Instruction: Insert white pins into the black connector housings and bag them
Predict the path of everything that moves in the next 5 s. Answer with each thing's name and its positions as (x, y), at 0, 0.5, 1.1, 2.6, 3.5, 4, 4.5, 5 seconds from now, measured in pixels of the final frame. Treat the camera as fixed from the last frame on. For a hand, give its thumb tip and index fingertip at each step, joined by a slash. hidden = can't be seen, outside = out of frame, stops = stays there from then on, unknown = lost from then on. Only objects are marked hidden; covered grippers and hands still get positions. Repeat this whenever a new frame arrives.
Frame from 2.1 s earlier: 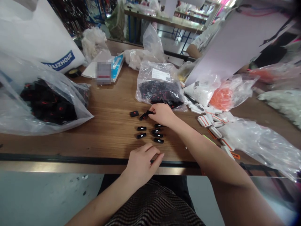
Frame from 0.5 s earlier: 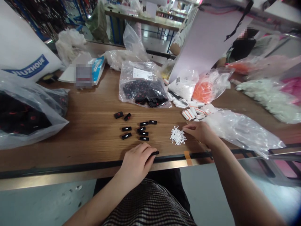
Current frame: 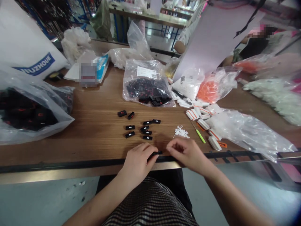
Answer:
black connector housing: (159, 153) (156, 154) (159, 153) (159, 153) (156, 154) (156, 155) (161, 148) (155, 130)
left hand: (178, 154)/(179, 152) (177, 153)/(178, 152) (178, 154)/(179, 152) (178, 154)/(178, 152) (176, 155)/(175, 154) (176, 154)/(177, 152) (176, 152)/(175, 153) (177, 154)/(174, 159)
right hand: (194, 145)/(194, 148) (183, 153)/(182, 156) (193, 142)/(190, 144) (207, 123)/(206, 126) (180, 154)/(184, 159) (183, 156)/(183, 160) (187, 146)/(187, 147) (181, 124)/(179, 121)

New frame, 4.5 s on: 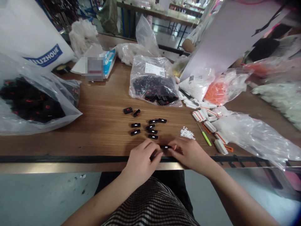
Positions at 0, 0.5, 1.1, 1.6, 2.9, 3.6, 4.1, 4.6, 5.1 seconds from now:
black connector housing: (166, 147) (160, 128) stops
black connector housing: (136, 113) (136, 113) (141, 111) (164, 147) (165, 148) (165, 148) (165, 150) stops
left hand: (181, 152)/(181, 153) (183, 154)/(179, 158) (182, 152)/(179, 157) (180, 151)/(187, 142) (183, 151)/(188, 148) (183, 151)/(187, 148) (183, 152)/(186, 150) stops
right hand: (193, 147)/(192, 148) (187, 123)/(185, 120) (167, 111)/(164, 109) (188, 148)/(191, 152) (225, 132)/(223, 134) (224, 131)/(222, 133) (221, 134)/(220, 136) (191, 150)/(189, 153) (190, 152)/(188, 155)

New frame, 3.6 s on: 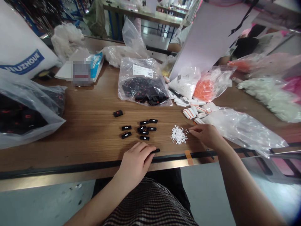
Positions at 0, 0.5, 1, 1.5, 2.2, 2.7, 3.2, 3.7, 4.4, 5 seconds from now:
black connector housing: (156, 151) (156, 152) (153, 153) (154, 153) (157, 153) (157, 151) (154, 153) (153, 153) (153, 152) (143, 144)
left hand: (175, 152)/(178, 148) (175, 152)/(177, 150) (174, 153)/(175, 151) (174, 153)/(175, 151) (174, 154)/(176, 152) (175, 153)/(176, 152) (174, 153)/(176, 152) (173, 154)/(174, 153) (171, 151)/(174, 149) (136, 120)/(140, 119)
right hand: (215, 128)/(213, 130) (212, 131)/(211, 133) (182, 149)/(181, 152) (181, 152)/(180, 155) (188, 147)/(184, 148) (212, 128)/(211, 130) (181, 151)/(181, 155) (179, 152)/(181, 157) (183, 155)/(177, 152) (198, 154)/(193, 150)

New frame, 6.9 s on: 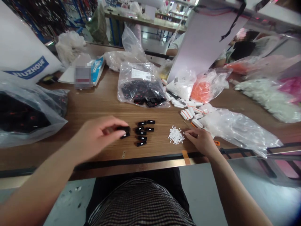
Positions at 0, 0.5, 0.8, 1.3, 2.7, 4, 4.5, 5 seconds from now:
black connector housing: (122, 129) (158, 153) (158, 153) (157, 154) (158, 152) (156, 154) stops
left hand: (146, 131)/(147, 125) (178, 154)/(179, 152) (177, 154)/(179, 151) (177, 154)/(179, 151) (178, 153)/(180, 151) (177, 156)/(177, 154) stops
right hand: (209, 132)/(209, 134) (198, 143)/(197, 145) (185, 152)/(184, 154) (184, 151)/(183, 154) (207, 132)/(207, 134) (183, 153)/(182, 157) (181, 153)/(182, 158) (184, 157)/(178, 157)

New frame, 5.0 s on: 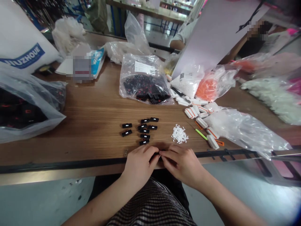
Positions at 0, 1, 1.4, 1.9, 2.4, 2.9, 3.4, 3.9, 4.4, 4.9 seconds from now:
green-handled pick tool: (200, 134) (202, 139) (206, 139) (192, 141) (186, 144) (186, 147) (187, 147) (188, 148) (182, 148) (193, 143)
right hand: (187, 157)/(181, 156) (229, 135)/(226, 134) (228, 139)/(225, 135) (210, 133)/(200, 140) (203, 138)/(194, 149) (200, 141)/(193, 149) (202, 142)/(193, 151) (202, 143)/(194, 151) (195, 142)/(190, 149) (213, 135)/(203, 141)

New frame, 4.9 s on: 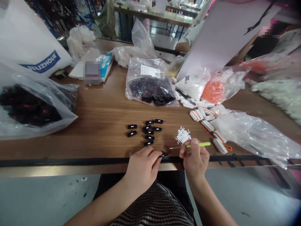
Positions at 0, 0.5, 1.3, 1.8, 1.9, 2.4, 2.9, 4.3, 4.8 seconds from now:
black connector housing: (164, 155) (114, 129) (130, 112) stops
black connector housing: (132, 126) (132, 126) (132, 126) (137, 123) (138, 122) (137, 124) (139, 125) stops
green-handled pick tool: (198, 145) (197, 146) (173, 106) (171, 109) (170, 110) (160, 106) (158, 115) (156, 118) (157, 117)
left hand: (182, 156)/(184, 155) (133, 131)/(133, 129) (147, 122)/(147, 118) (157, 121)/(159, 120) (159, 120)/(161, 118) (156, 123)/(159, 121) stops
right hand: (218, 138)/(208, 144) (213, 138)/(203, 144) (187, 98)/(184, 106) (183, 102)/(180, 107) (183, 102)/(179, 109) (172, 100)/(171, 111) (168, 109)/(166, 119) (165, 113)/(165, 122) (166, 111)/(164, 119)

